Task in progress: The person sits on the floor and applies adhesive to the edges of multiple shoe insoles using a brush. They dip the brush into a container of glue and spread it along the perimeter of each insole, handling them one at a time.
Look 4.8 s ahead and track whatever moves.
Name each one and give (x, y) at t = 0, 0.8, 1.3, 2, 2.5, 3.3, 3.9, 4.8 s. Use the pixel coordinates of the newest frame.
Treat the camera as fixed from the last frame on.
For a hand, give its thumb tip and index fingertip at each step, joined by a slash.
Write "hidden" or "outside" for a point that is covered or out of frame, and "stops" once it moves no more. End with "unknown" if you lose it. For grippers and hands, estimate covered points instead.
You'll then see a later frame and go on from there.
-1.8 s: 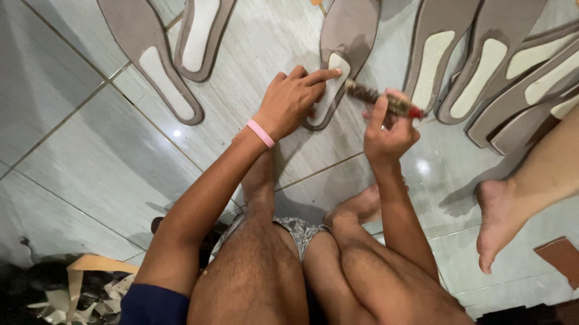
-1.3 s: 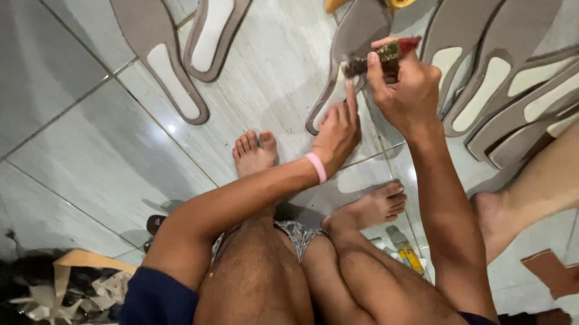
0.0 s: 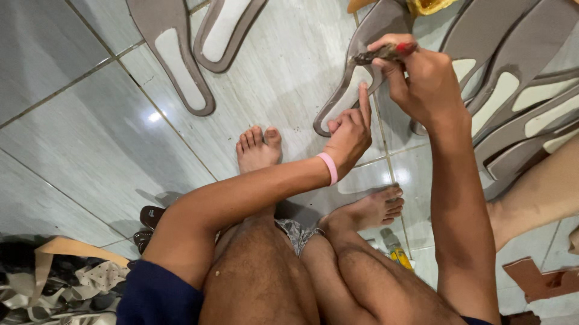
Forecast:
gray insole with white pad: (362, 70) (359, 67) (357, 67) (357, 65) (357, 66) (362, 73) (307, 110) (347, 139)
glue brush with red handle tip: (384, 53) (411, 83) (399, 89) (345, 146) (418, 129) (445, 152) (447, 168) (417, 118)
left hand: (326, 119)/(344, 103) (338, 118)/(334, 110) (330, 114)/(330, 108) (323, 101)/(320, 105) (318, 114)/(322, 111) (351, 85)/(377, 74) (286, 136)/(302, 82) (347, 173)/(339, 108)
right hand: (378, 57)/(381, 49) (403, 79)/(406, 73) (392, 86)/(396, 80) (337, 144)/(345, 138) (415, 128)/(417, 121) (446, 151)/(450, 142) (449, 166)/(452, 159) (385, 129)/(417, 114)

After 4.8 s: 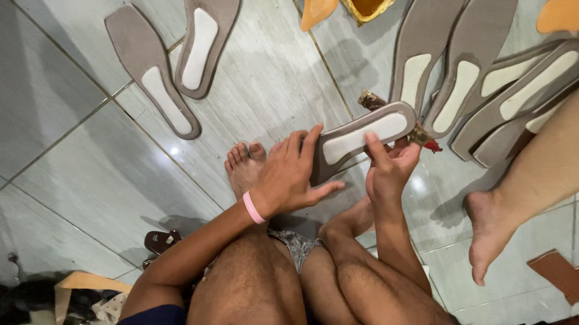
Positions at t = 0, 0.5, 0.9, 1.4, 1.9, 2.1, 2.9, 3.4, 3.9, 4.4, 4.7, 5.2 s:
gray insole with white pad: (333, 150) (322, 159) (323, 163) (300, 174) (305, 171) (304, 167) (299, 172) (300, 174) (302, 164) (310, 177) stops
glue brush with red handle tip: (401, 122) (405, 125) outside outside outside outside outside outside outside (369, 157) (369, 154) (390, 151)
left hand: (337, 183)/(319, 122) (334, 166)/(338, 137) (335, 158)/(334, 143) (323, 159)/(321, 136) (326, 159)/(326, 136) (325, 159)/(326, 134) (323, 162)/(321, 142) (319, 159)/(320, 141) (323, 160)/(325, 130) (328, 170)/(323, 116) (330, 170)/(332, 140) (332, 171)/(332, 144)
right hand: (371, 136)/(401, 118) (391, 137)/(413, 117) outside outside outside outside outside outside (488, 5)/outside (362, 173)/(355, 147) (361, 165)/(355, 139) (393, 155)/(379, 135)

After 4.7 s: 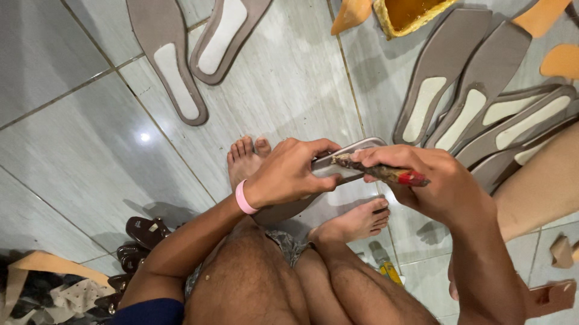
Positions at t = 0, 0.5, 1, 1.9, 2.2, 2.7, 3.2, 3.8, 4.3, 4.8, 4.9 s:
gray insole with white pad: (315, 182) (318, 182) (319, 179) (320, 179) (321, 178) (324, 169) (333, 159) (341, 157) stops
glue brush with red handle tip: (381, 171) (402, 170) (438, 160) (400, 167) (421, 160) (439, 154) (410, 165) (438, 155) (420, 138) (412, 151) (410, 156)
left hand: (336, 180)/(340, 150) (339, 181)/(340, 154) (337, 178)/(338, 150) (338, 177)/(342, 151) (341, 177)/(343, 151) (340, 165)/(335, 141) (340, 147)/(333, 126) (342, 146)/(338, 115) (344, 146)/(343, 115) (341, 142)/(339, 114) (339, 140)/(337, 112)
right hand: (370, 180)/(370, 154) (403, 174)/(395, 154) (410, 157)/(434, 144) (386, 167)/(390, 149) (407, 158)/(411, 145) (420, 150)/(439, 141) (395, 161)/(418, 156) (424, 148)/(452, 141) (398, 131)/(425, 124) (396, 146)/(422, 140) (392, 151)/(418, 144)

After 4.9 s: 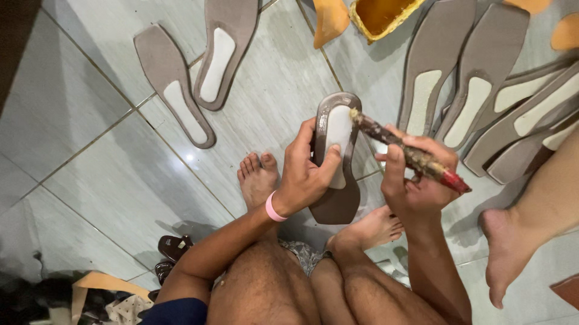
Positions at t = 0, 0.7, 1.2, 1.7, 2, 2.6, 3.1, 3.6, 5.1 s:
gray insole with white pad: (337, 161) (335, 155) (335, 153) (328, 147) (327, 149) (331, 150) (333, 150) (336, 151) (330, 188)
glue brush with red handle tip: (410, 153) (433, 168) (406, 130) (386, 167) (388, 183) (388, 169) (429, 179) (430, 131) (387, 166)
left hand: (336, 146)/(330, 118) (332, 142)/(326, 112) (334, 142)/(325, 110) (322, 132)/(317, 108) (322, 131)/(318, 106) (325, 129)/(321, 105) (329, 133)/(324, 103) (335, 137)/(331, 108) (310, 139)/(350, 142)
right hand: (391, 150)/(417, 140) (417, 163)/(437, 153) (386, 125)/(412, 115) (370, 166)/(383, 156) (374, 182)/(387, 171) (373, 167)/(382, 160) (411, 172)/(432, 162) (406, 124)/(432, 116) (375, 163)/(387, 154)

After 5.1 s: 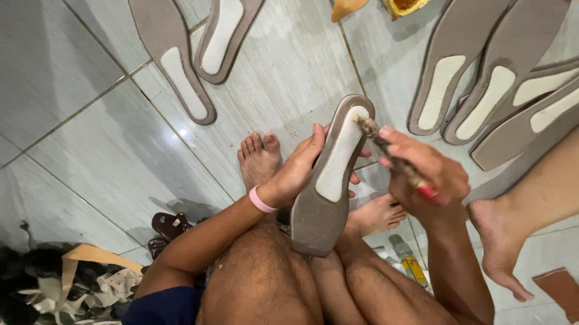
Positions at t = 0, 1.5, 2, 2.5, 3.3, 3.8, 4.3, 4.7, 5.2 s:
gray insole with white pad: (332, 177) (324, 163) (329, 164) (326, 161) (330, 154) (326, 152) (330, 155) (329, 154) (334, 151)
glue brush with red handle tip: (398, 159) hidden hidden hidden (494, 95) (372, 167) (440, 134) (379, 169) (414, 134)
left hand: (316, 123)/(357, 129) (308, 115)/(344, 112) (315, 116)/(350, 112) (310, 114)/(346, 108) (312, 104)/(346, 89) (308, 101)/(340, 87) (314, 105)/(349, 91) (314, 102)/(345, 88) (320, 97)/(356, 87)
right hand: (385, 155)/(400, 146) outside unknown

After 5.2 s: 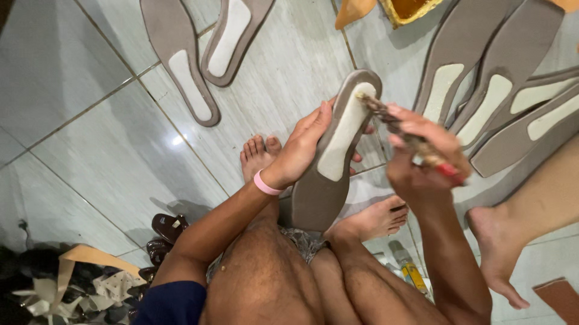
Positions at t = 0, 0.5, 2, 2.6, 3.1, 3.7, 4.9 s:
glue brush with red handle tip: (413, 139) (382, 194) (391, 180) (425, 141) (399, 155) (421, 172) (457, 131)
left hand: (323, 103)/(357, 95) (329, 94)/(362, 88) (342, 104)/(372, 97) (339, 110)/(364, 96) (337, 113)/(362, 99) (334, 104)/(365, 93) (339, 119)/(364, 107)
right hand: (397, 140)/(414, 133) (366, 189)/(373, 182) (376, 176)/(383, 168) (405, 137)/(418, 133) (385, 143)/(405, 144) (396, 156)/(408, 152) (431, 125)/(452, 117)

